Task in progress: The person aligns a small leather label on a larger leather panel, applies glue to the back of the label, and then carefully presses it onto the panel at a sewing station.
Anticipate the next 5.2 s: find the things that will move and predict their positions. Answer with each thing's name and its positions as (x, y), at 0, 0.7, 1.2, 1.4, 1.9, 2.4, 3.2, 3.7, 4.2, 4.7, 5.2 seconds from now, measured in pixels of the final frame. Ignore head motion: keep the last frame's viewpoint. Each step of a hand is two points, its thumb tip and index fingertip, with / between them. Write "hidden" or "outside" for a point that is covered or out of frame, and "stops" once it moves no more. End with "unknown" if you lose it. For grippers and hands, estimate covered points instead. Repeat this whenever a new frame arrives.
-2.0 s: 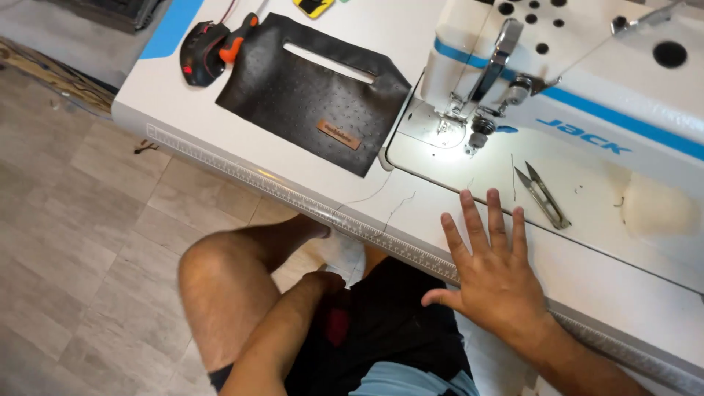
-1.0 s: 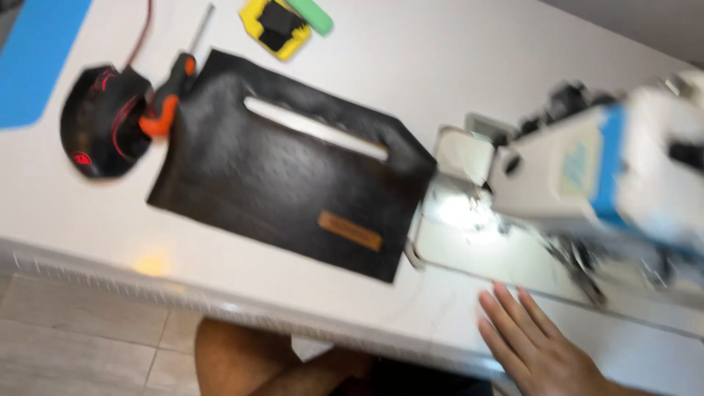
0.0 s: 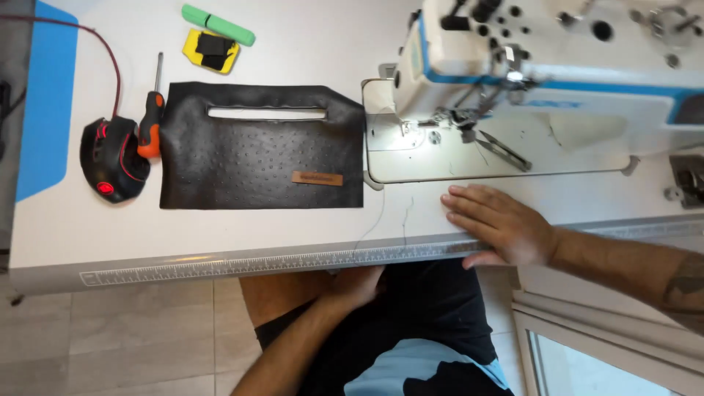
black leather panel with slot: (264, 148) (264, 148) (264, 148) (264, 148) (264, 148) (264, 148) (264, 148) (283, 145) (300, 141) stops
left hand: (381, 295)/(382, 275) (378, 181)/(387, 168) (376, 112)/(388, 90) (386, 156)/(398, 143) (405, 160)/(398, 155) (411, 253)/(406, 201) (308, 151)/(307, 114) (360, 109)/(351, 100) (384, 103)/(383, 90) (373, 79)/(387, 81) (364, 65)/(386, 66)
right hand: (458, 271)/(447, 217) (418, 159)/(431, 150) (432, 154)/(445, 166) (427, 172)/(431, 175) (430, 168)/(436, 171) (432, 148)/(452, 150) (409, 241)/(400, 207) (455, 169)/(444, 164) (483, 127)/(478, 135) (485, 148)/(471, 133) (471, 158)/(467, 140)

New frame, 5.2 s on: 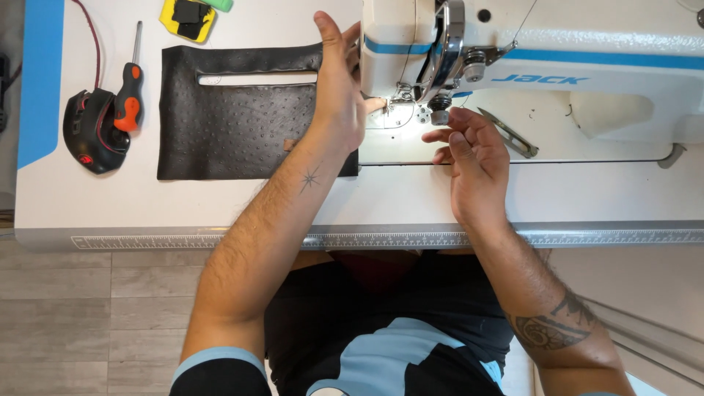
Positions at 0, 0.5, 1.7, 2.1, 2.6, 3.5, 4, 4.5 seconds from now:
black leather panel with slot: (259, 113) (261, 118) (321, 110) (321, 92) (319, 91) (318, 99) (319, 93) (315, 114)
small tan leather label: (290, 144) (290, 144) (290, 144) (365, 126) (357, 118) (357, 123) (347, 122) (319, 98)
left hand: (315, 25)/(364, 25) (324, 63)/(319, 30) unknown
right hand: (455, 136)/(453, 114) (359, 202)/(370, 194) (410, 178)/(404, 164) (405, 171)/(404, 153) (395, 173)/(398, 148) (393, 177)/(394, 147) (396, 173)/(399, 144) (397, 173)/(400, 145)

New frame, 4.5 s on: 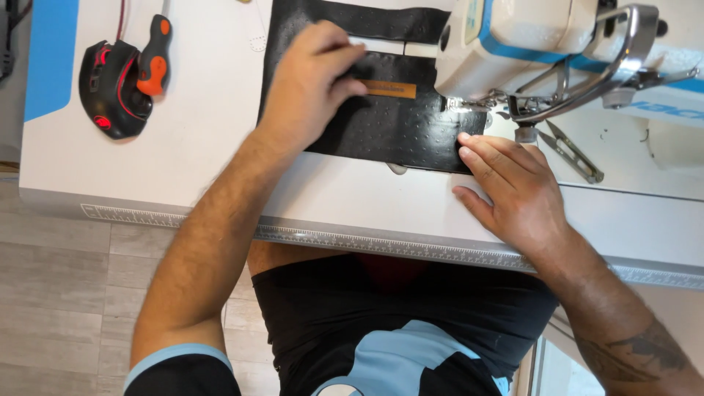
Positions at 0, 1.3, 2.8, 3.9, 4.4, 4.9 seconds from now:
black leather panel with slot: (368, 101) (378, 76) (376, 90) (310, 178) (305, 181) (305, 173)
small tan leather label: (388, 89) (392, 92) (401, 118) (401, 118) (334, 200) (314, 183)
left hand: (368, 84)/(360, 49) (381, 96)/(383, 80) (351, 164)/(351, 142) (283, 251)/(284, 242) (266, 252)/(275, 241) (265, 245)/(274, 238)
right hand: (453, 182)/(462, 152) (458, 178)/(464, 151) (466, 170)/(464, 155) (410, 250)/(406, 240) (337, 279)/(337, 236) (314, 270)/(317, 208)

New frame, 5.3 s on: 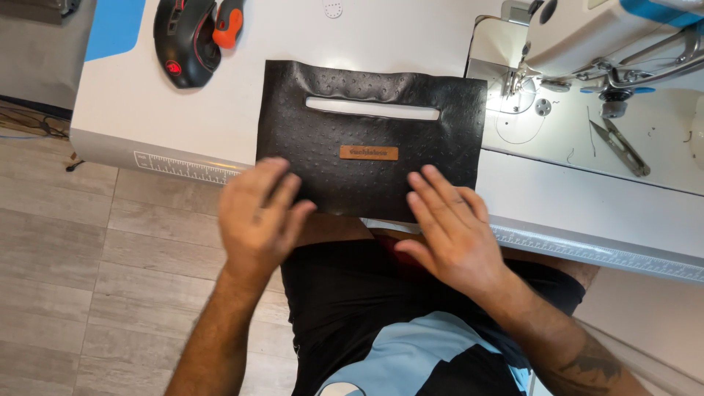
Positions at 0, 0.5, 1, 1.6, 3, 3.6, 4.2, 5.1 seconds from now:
small tan leather label: (368, 153) (368, 153) (386, 154) (386, 153) (382, 149) stops
left hand: (313, 198)/(301, 179) (302, 173)/(292, 161) (376, 155)/(371, 147) (366, 152)/(355, 128) (259, 176)/(230, 163) (344, 171)/(340, 156) (373, 193)/(359, 152) (376, 198)/(362, 149)
right hand: (391, 244)/(407, 195) (447, 228)/(466, 196) (458, 223)/(477, 201) (458, 224)/(477, 201) (452, 227)/(467, 208) (455, 235)/(475, 211) (457, 232)/(474, 210) (461, 229)/(474, 209)

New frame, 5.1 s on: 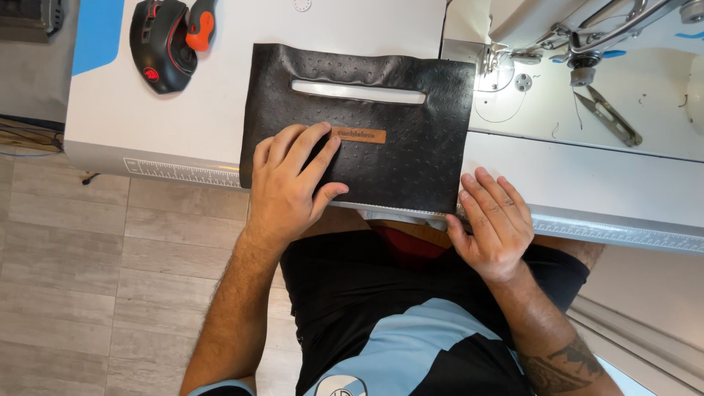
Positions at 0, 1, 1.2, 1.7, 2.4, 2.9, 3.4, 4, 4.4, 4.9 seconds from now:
black leather panel with slot: (357, 126) (357, 126) (357, 126) (357, 126) (357, 128) (339, 131) (323, 128) (320, 130) (321, 116) (322, 118)
small tan leather label: (357, 134) (358, 134) (358, 135) (342, 140) (342, 140) (342, 140) (342, 140) (342, 140) (342, 140) (337, 137)
left hand: (353, 186)/(338, 139) (353, 187)/(338, 138) (354, 188)/(337, 138) (322, 175)/(303, 168) (269, 141)/(235, 142) (249, 159)/(231, 147) (221, 176)/(206, 165) (209, 163)/(193, 153) (207, 131)/(205, 116) (301, 123)/(293, 112)
right hand: (442, 212)/(455, 192) (442, 212)/(456, 192) (443, 212)/(456, 192) (442, 213)/(456, 192) (440, 215)/(455, 193) (428, 203)/(441, 184) (403, 200)/(415, 180) (405, 199)/(410, 182) (405, 190)/(411, 174) (350, 133)/(352, 115)

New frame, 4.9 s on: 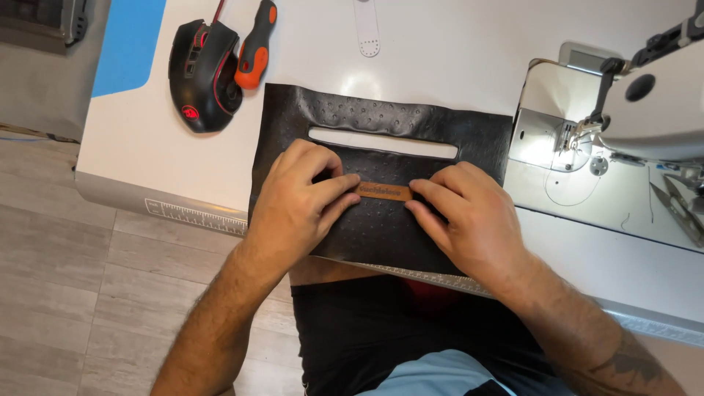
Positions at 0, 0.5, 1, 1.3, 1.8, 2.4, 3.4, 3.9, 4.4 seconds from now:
black leather panel with slot: (380, 179) (380, 179) (388, 185) (387, 162) stops
wooden chair with red seat: (431, 295) (431, 295) (431, 295) (431, 295) (431, 295) outside hidden hidden hidden
left hand: (361, 189)/(354, 176) (359, 190)/(354, 177) (284, 169)/(266, 152) (292, 170)/(279, 139) (370, 180)/(304, 102) outside (355, 197)/(356, 178) (357, 192)/(355, 181) (352, 199)/(351, 178)
right hand: (410, 201)/(416, 184) (445, 233)/(450, 218) (497, 301)/(496, 244) (519, 277)/(512, 240) (441, 255)/(463, 154) (593, 355)/(580, 315) (416, 200)/(419, 182) (413, 196)/(415, 185) (425, 208)/(427, 191)

